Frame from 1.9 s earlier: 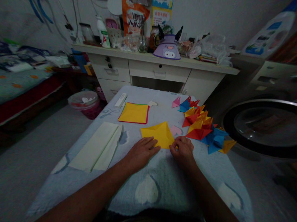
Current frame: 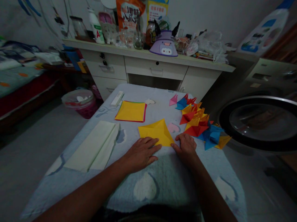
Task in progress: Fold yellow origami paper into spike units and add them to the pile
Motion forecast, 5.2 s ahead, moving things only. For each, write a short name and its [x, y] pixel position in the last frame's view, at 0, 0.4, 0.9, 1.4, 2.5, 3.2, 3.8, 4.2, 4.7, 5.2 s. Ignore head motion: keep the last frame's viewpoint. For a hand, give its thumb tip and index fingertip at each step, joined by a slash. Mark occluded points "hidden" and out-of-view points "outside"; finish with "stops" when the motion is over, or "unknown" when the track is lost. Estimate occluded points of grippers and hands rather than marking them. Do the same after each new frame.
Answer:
yellow creased origami sheet: [157, 134] [156, 134] [156, 134] [155, 134] [156, 134] [155, 133] [157, 133] [156, 126] [156, 127] [156, 130]
left hand: [156, 159]/[162, 147] [156, 159]/[162, 147] [156, 158]/[161, 148] [145, 153]/[147, 149] [141, 149]/[140, 151] [143, 132]/[146, 124] [141, 132]/[144, 125] [141, 131]/[144, 123] [142, 133]/[148, 129] [144, 141]/[154, 135]
right hand: [174, 144]/[176, 140] [180, 142]/[180, 138] [168, 148]/[160, 146] [160, 153]/[156, 146] [179, 149]/[177, 149] [157, 143]/[151, 135] [164, 142]/[158, 145] [169, 145]/[165, 142] [167, 138]/[163, 137] [169, 139]/[165, 139]

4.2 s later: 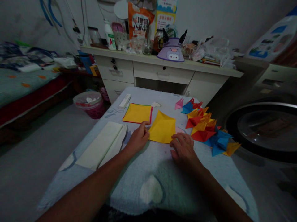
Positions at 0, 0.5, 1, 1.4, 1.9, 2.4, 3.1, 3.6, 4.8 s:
yellow creased origami sheet: [162, 129] [161, 130] [162, 133] stops
left hand: [147, 133]/[151, 126] [148, 136]/[154, 132] [150, 143]/[160, 138] [158, 147]/[160, 145] [156, 143]/[153, 144] [160, 148]/[155, 147] [156, 141]/[151, 143] [153, 146]/[151, 146] [154, 140]/[150, 144]
right hand: [175, 149]/[170, 146] [173, 141]/[169, 141] [175, 143]/[171, 143] [174, 145]/[171, 145] [176, 146]/[175, 146] [177, 147]/[175, 147] [176, 145]/[176, 147] stops

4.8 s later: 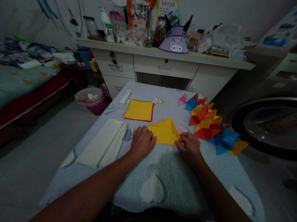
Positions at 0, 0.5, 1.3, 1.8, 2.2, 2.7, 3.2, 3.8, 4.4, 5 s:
left hand: [155, 137]/[151, 141] [158, 139]/[160, 137] [164, 151]/[166, 144] [164, 151]/[167, 144] [163, 152]/[167, 144] [165, 153]/[168, 145] [166, 157]/[171, 145] [166, 157]/[170, 145] [166, 157]/[170, 145] [167, 157]/[173, 146]
right hand: [177, 142]/[178, 144] [177, 142]/[179, 144] [178, 142]/[179, 144] [179, 142]/[179, 144] [181, 142]/[181, 144] [181, 142]/[181, 144] [176, 143]/[181, 144] [178, 142]/[182, 142] [183, 145]/[182, 144] [182, 142]/[182, 144]

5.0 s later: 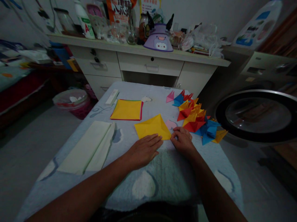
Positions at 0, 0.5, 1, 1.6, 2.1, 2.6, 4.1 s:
left hand: [158, 153]/[163, 142] [166, 158]/[168, 141] [167, 157]/[169, 139] [166, 157]/[168, 140] [166, 157]/[168, 140] [166, 157]/[168, 140] [169, 159]/[171, 141]

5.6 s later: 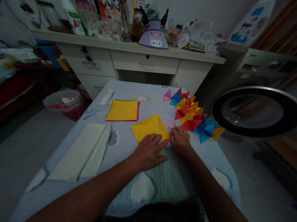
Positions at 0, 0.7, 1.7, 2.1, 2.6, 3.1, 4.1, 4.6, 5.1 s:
yellow creased origami sheet: [151, 129] [151, 129] [150, 130] [149, 129] [150, 130] [149, 129] [151, 126] [145, 124] [148, 123]
left hand: [166, 159]/[168, 141] [166, 159]/[168, 140] [145, 159]/[143, 144] [141, 158]/[137, 149] [150, 157]/[147, 146] [133, 135]/[132, 121] [133, 122]/[133, 121] [130, 120]/[130, 120] [130, 122]/[129, 119]
right hand: [170, 138]/[170, 136] [171, 138]/[169, 133] [167, 141]/[159, 138] [164, 141]/[159, 139] [162, 143]/[157, 139] [163, 141]/[160, 139] [168, 135]/[168, 127] [157, 136]/[151, 126] [161, 135]/[156, 134]

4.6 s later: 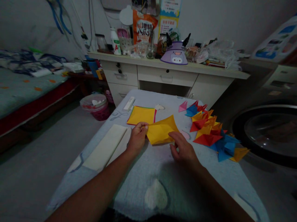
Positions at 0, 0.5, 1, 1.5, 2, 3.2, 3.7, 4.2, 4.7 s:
yellow creased origami sheet: [162, 131] [165, 131] [173, 134] [165, 136] [167, 144] [166, 146] [166, 144] [166, 142] [166, 138]
left hand: [149, 126]/[148, 126] [149, 128]/[148, 125] [158, 137]/[155, 131] [154, 131]/[151, 126] [155, 142]/[156, 130] [158, 165]/[164, 142] [161, 158]/[165, 144] [159, 160]/[163, 139] [157, 141]/[160, 137]
right hand: [173, 145]/[168, 135] [177, 145]/[172, 143] [187, 141]/[187, 139] [183, 141]/[183, 134] [181, 142]/[178, 135] [177, 157]/[170, 144] [173, 162]/[169, 144] [176, 149]/[169, 144] [178, 140]/[178, 133]

